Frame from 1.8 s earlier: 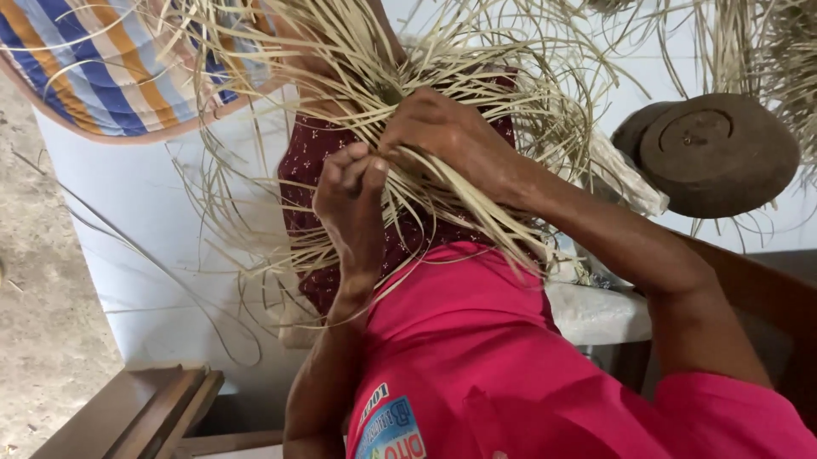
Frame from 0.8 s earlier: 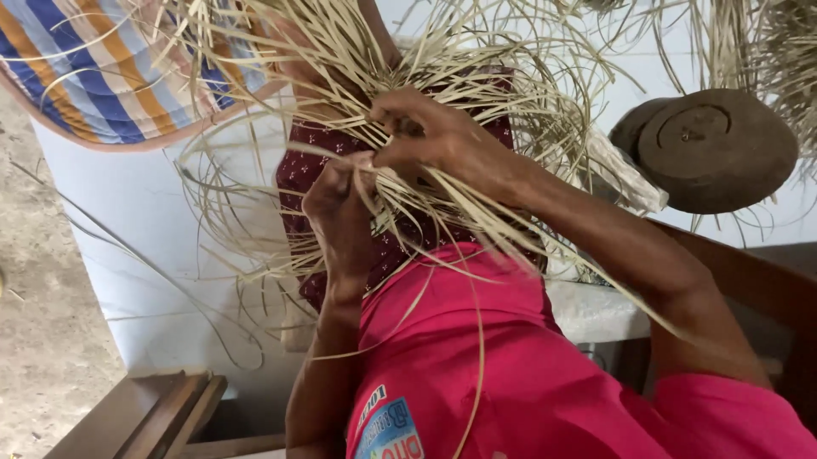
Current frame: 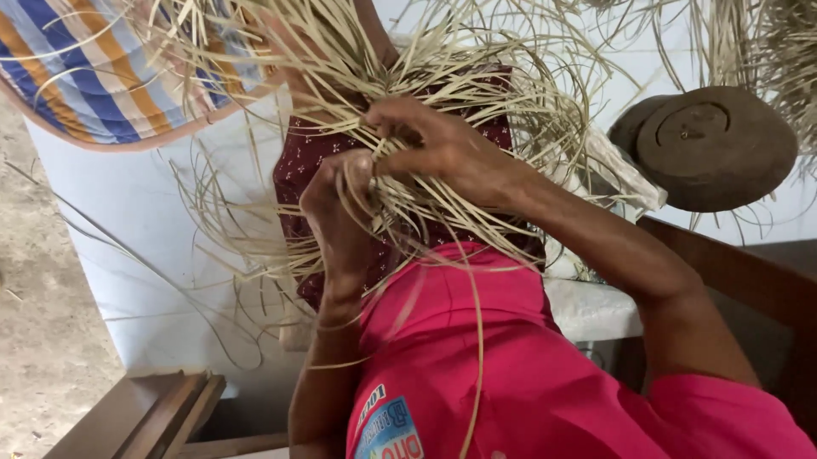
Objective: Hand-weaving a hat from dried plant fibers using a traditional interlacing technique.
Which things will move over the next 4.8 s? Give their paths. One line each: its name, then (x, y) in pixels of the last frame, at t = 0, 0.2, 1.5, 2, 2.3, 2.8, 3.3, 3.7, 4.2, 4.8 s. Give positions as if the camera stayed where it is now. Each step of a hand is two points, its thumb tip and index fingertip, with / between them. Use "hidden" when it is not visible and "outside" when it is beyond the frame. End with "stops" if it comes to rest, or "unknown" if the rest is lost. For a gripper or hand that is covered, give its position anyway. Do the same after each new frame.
left hand: (366, 156)/(368, 160) (380, 156)/(373, 155) (367, 151)/(375, 166) (383, 154)/(376, 157) (376, 151)/(376, 167) (382, 157)/(378, 162) (376, 154)/(370, 144) (368, 145)/(372, 167) (371, 150)/(373, 156) (291, 107)/(315, 100)
right hand: (387, 170)/(363, 128) (372, 156)/(359, 133) (392, 158)/(377, 115) (380, 130)/(383, 134) (391, 141)/(395, 137) (363, 105)/(368, 119) (375, 135)/(375, 135) (402, 157)/(388, 162) (376, 130)/(384, 122) (408, 254)/(412, 258)

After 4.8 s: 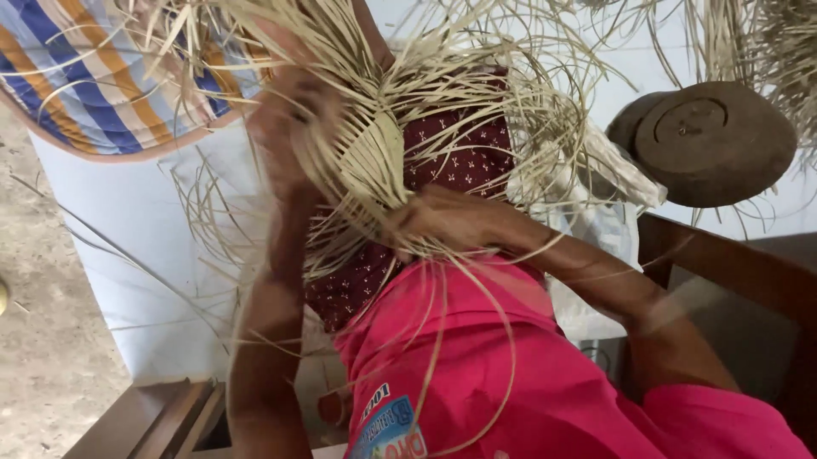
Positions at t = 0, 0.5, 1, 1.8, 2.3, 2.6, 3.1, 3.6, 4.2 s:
left hand: (282, 106)/(307, 99) (0, 68)/(59, 91) (370, 129)/(340, 170) (385, 129)/(375, 116) (376, 108)/(363, 108) (311, 52)/(286, 49) (137, 63)/(144, 71) (363, 118)/(356, 117) (341, 153)/(341, 162)
right hand: (404, 253)/(408, 257) (618, 247)/(616, 248) (416, 120)/(383, 110) (370, 107)/(385, 97) (337, 130)/(329, 58) (375, 181)/(394, 145) (361, 182)/(377, 140) (374, 186)/(385, 148) (378, 186)/(396, 153)

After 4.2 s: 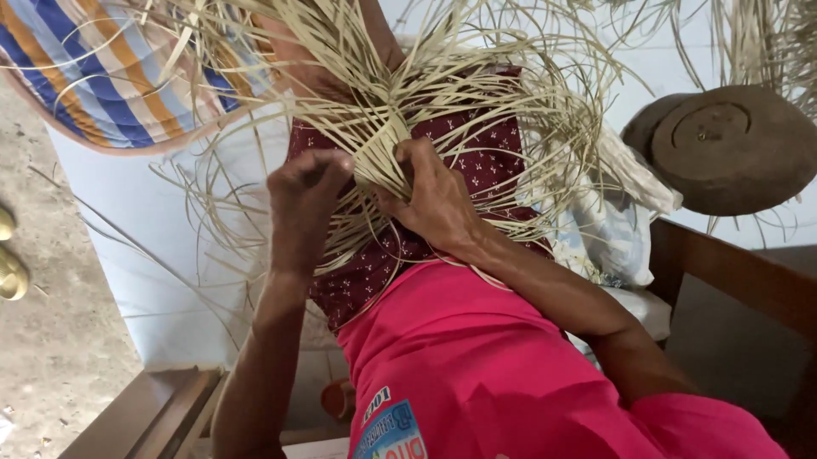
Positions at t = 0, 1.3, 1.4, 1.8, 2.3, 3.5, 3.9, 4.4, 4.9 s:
left hand: (348, 154)/(347, 163) (366, 164)/(362, 185) (369, 166)/(367, 186) (373, 160)/(370, 178) (355, 158)/(361, 160) (376, 167)/(375, 157) (368, 161)/(361, 152) (367, 163)/(371, 171) (384, 162)/(376, 161)
right hand: (385, 187)/(403, 155) (406, 138)/(382, 149) (397, 144)/(377, 146) (363, 142)/(373, 162) (387, 181)/(393, 173) (390, 150)/(377, 154) (393, 162)/(391, 168) (377, 157)/(371, 135) (371, 146)/(362, 134)

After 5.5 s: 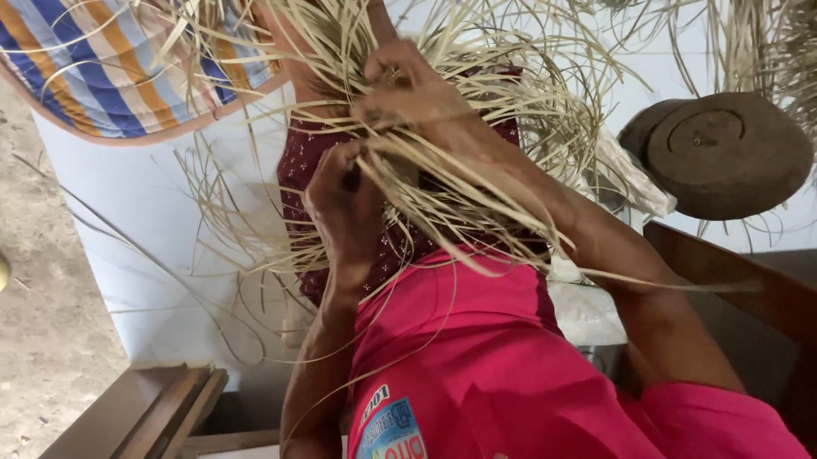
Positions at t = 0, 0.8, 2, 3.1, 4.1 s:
left hand: (376, 156)/(374, 147) (372, 143)/(376, 140) (376, 147)/(375, 151) (380, 134)/(386, 137) (377, 98)/(374, 107)
right hand: (361, 131)/(360, 114) (385, 142)/(383, 108) (372, 108)/(369, 107) (380, 72)/(378, 72) (388, 185)/(362, 169)

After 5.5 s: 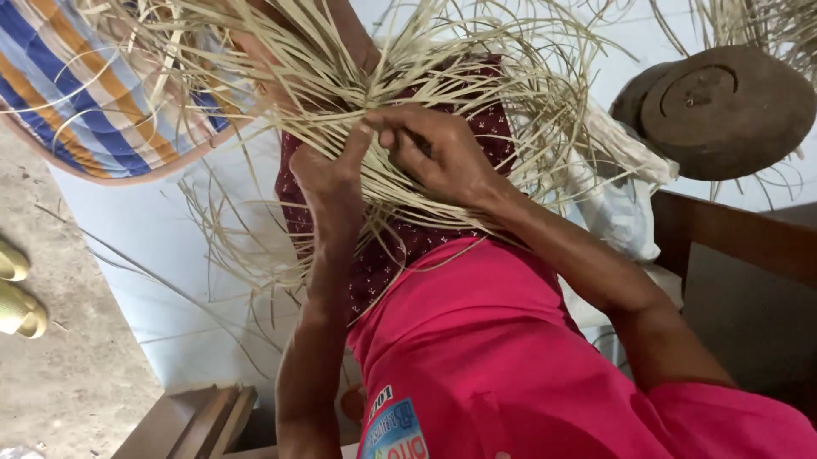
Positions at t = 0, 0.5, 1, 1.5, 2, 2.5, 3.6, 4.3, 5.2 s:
left hand: (359, 128)/(352, 154) (365, 141)/(328, 116) (378, 132)/(384, 140) (322, 95)/(345, 116) (366, 155)/(364, 165) (353, 153)/(341, 166) (358, 166)/(350, 191) (338, 165)/(349, 167) (354, 171)/(349, 165)
right hand: (397, 139)/(372, 125) (378, 141)/(370, 143) (270, 112)/(264, 106) (379, 183)/(401, 133) (377, 182)/(405, 155) (381, 189)/(408, 161) (382, 149)/(368, 151) (370, 178)/(370, 176) (367, 154)/(360, 151)

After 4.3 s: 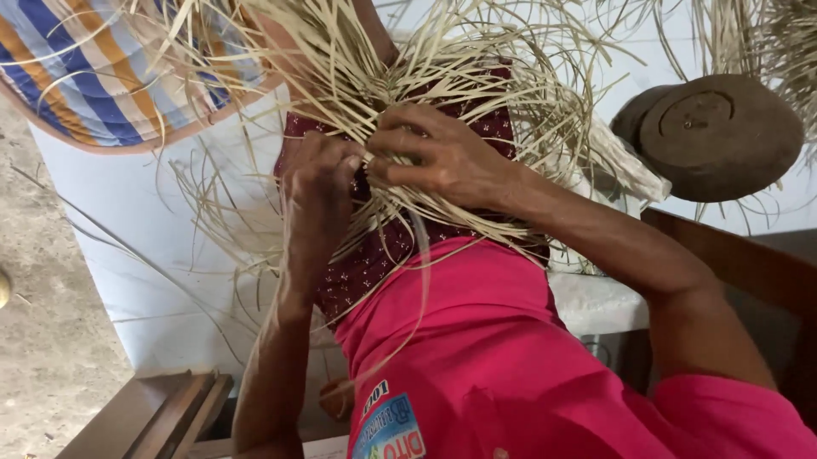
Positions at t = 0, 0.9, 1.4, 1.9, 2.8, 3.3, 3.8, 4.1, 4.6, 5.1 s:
left hand: (350, 151)/(360, 155) (366, 158)/(361, 152) (361, 157)/(356, 141) (359, 150)/(363, 148) (372, 159)/(370, 152) (367, 156)/(365, 153) (367, 141)/(373, 155) (375, 152)/(379, 166) (366, 140)/(367, 163) (379, 149)/(375, 146)
right hand: (380, 167)/(380, 165) (378, 143)/(372, 139) (383, 159)/(376, 158) (385, 159)/(372, 163) (362, 111)/(366, 101) (365, 143)/(359, 128) (382, 154)/(376, 127) (347, 107)/(351, 93) (385, 143)/(379, 152) (363, 113)/(359, 117)

